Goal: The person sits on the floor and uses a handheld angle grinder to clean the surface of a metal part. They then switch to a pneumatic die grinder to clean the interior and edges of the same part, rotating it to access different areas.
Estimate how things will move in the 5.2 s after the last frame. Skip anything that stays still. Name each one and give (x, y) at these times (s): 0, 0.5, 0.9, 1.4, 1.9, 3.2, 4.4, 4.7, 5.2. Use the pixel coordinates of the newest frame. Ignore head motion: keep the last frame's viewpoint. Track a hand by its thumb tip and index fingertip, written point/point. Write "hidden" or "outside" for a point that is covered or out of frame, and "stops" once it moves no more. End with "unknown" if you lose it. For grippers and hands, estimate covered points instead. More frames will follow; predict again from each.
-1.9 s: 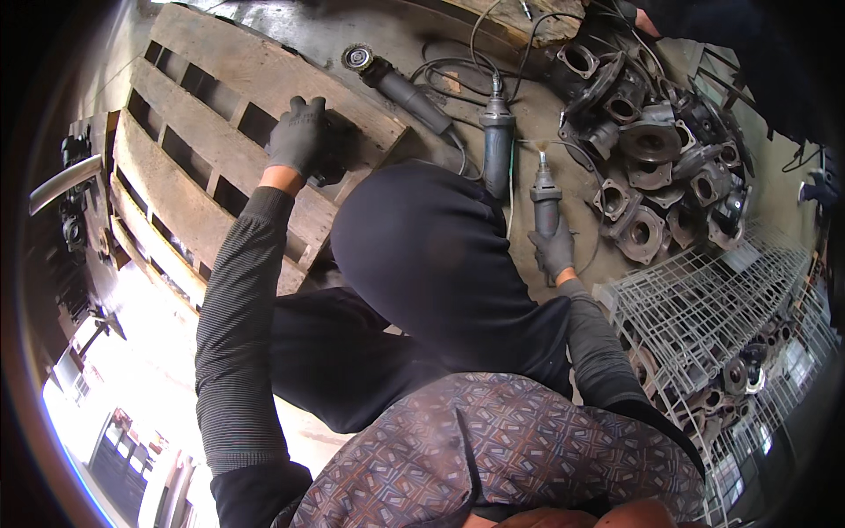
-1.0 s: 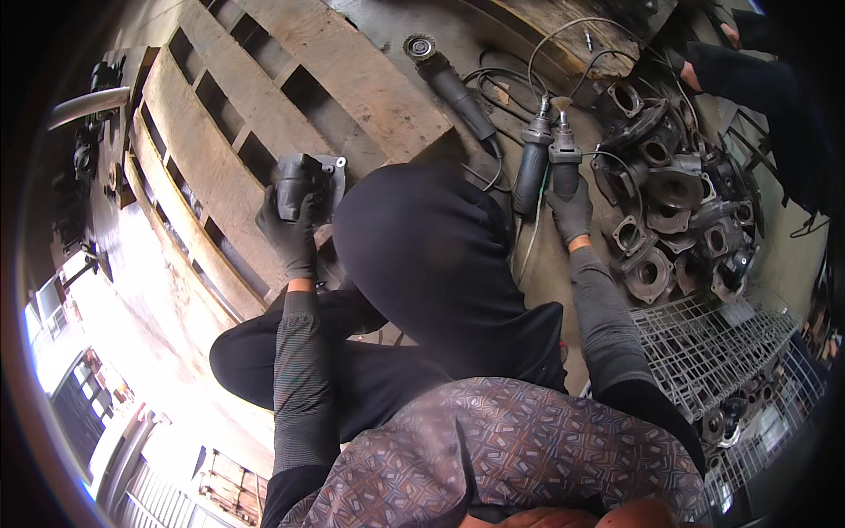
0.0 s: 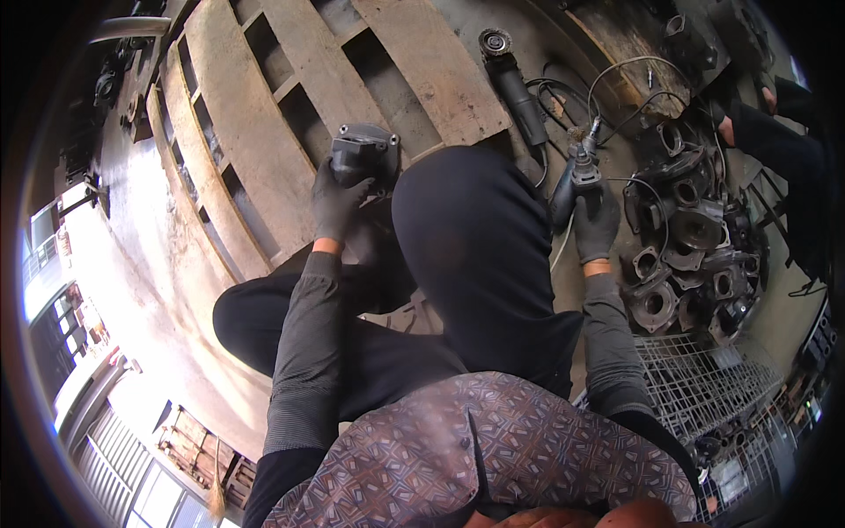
dark cast metal housing: (364, 157) (367, 139) (411, 123) (452, 102) (468, 91) (457, 94) stops
slim gray die grinder: (588, 185) (576, 167) (580, 166) (580, 166) (587, 194) (602, 255) (587, 278) stops
large blue-gray die grinder: (564, 194) (564, 194) (564, 194) (564, 194) (564, 194) (564, 194) (593, 183) (621, 152) (520, 49)
black power cord: (543, 174) (530, 177) (517, 180) (496, 185) (544, 177) stops
left hand: (370, 179)/(337, 155) (375, 174)/(332, 146) (412, 164)/(371, 122) (449, 138)/(425, 90) (451, 116)/(445, 63) (418, 123)/(410, 96) (446, 125)/(436, 98) (512, 95)/(509, 72) outside
right hand: (577, 198)/(602, 179) (532, 161)/(535, 143) (486, 118)/(485, 107) (538, 178)/(538, 166) (583, 240)/(586, 232) (567, 250)/(585, 245) (572, 202)/(593, 207) (598, 177)/(603, 163) (707, 136)/(696, 103)

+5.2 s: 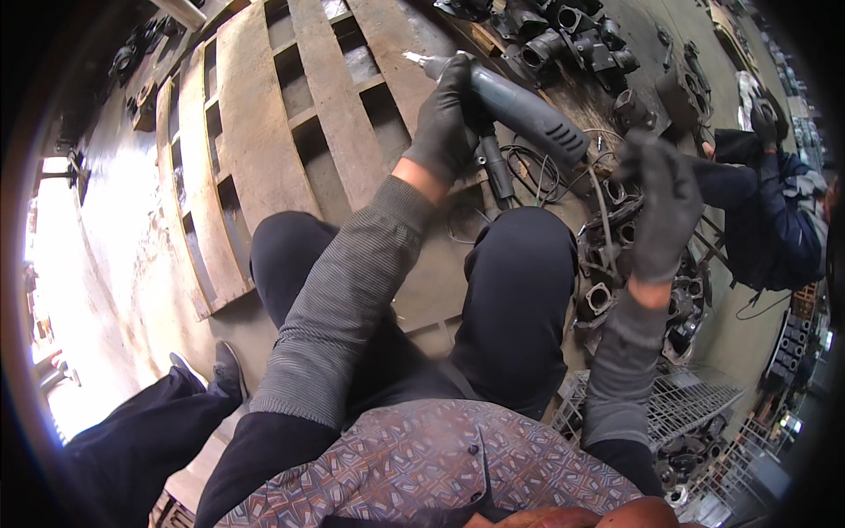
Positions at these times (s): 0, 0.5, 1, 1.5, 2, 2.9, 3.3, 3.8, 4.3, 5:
large blue-gray die grinder: (515, 108) (476, 109) (500, 116) (528, 138) (531, 147) (557, 132) (548, 146) (515, 141) (508, 138) (522, 91)
black power cord: (459, 238) (459, 238) (459, 238) (459, 238) (459, 238) (459, 238) (495, 206) (503, 219) (502, 218) (494, 219)
left hand: (459, 58)/(480, 64) (414, 78)/(445, 80) (417, 99)/(457, 91) (454, 130)/(467, 107) (454, 122)/(477, 119) (527, 109)/(550, 123) (527, 197)/(522, 207) (514, 218)/(515, 221) (510, 214)/(511, 222) (493, 214)/(494, 216)
right hand: (630, 148)/(623, 133) (532, 142)/(540, 107) (566, 154)/(578, 118) (580, 180)/(601, 130) (575, 184)/(594, 136) (572, 140)/(596, 107) (559, 153)/(576, 134) (524, 151)/(544, 127) (515, 148)/(535, 124) (532, 98)/(546, 78)

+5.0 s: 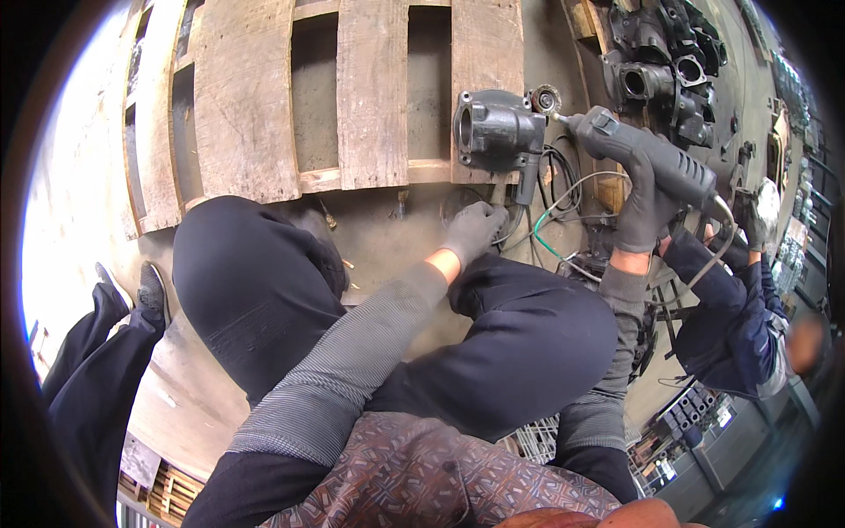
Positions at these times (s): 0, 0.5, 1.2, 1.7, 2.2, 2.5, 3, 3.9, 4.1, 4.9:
large blue-gray die grinder: (642, 153) (609, 118) (621, 111) (555, 70) (538, 74) (536, 75) (656, 172) (539, 185) (538, 184) (603, 214)
black power cord: (506, 234) (504, 228) (504, 225) (503, 217) (498, 218) (498, 218) (490, 234) (480, 235) stops
left hand: (503, 220)/(500, 219) (503, 218)/(498, 216) (504, 207)/(495, 213) (505, 202)/(492, 205) (503, 198)/(492, 199) (505, 201)/(491, 199) (494, 228)/(486, 228) (490, 243)/(476, 247) (483, 243)/(487, 230) (485, 234)/(470, 232)
right hand: (636, 155)/(658, 138) (599, 117)/(619, 101) (612, 109)/(634, 96) (538, 77)/(561, 49) (519, 83)/(537, 54) (517, 84)/(532, 62) (649, 186)/(687, 131) (518, 187)/(554, 160) (516, 188)/(553, 161) (595, 221)/(635, 192)

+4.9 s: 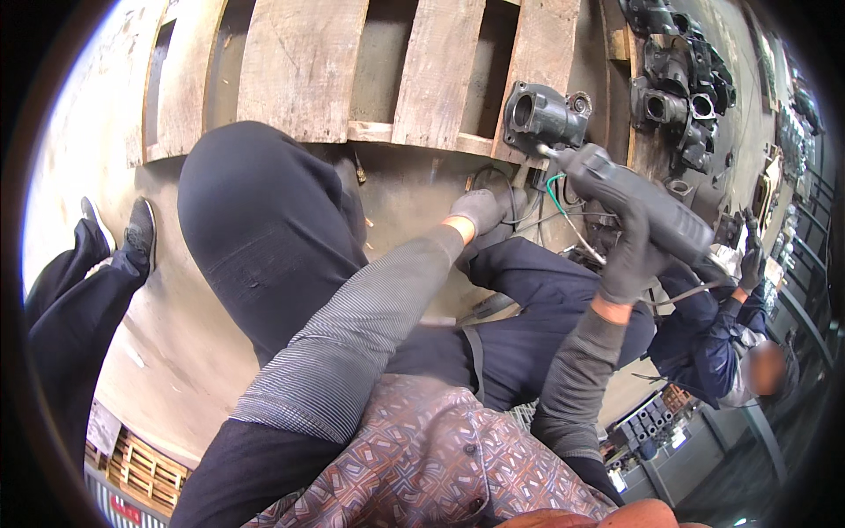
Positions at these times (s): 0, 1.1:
large blue-gray die grinder: (634, 201) (700, 220)
left hand: (505, 212)/(490, 209) (724, 230)/(707, 191)
right hand: (630, 204)/(658, 189) (654, 321)/(650, 301)

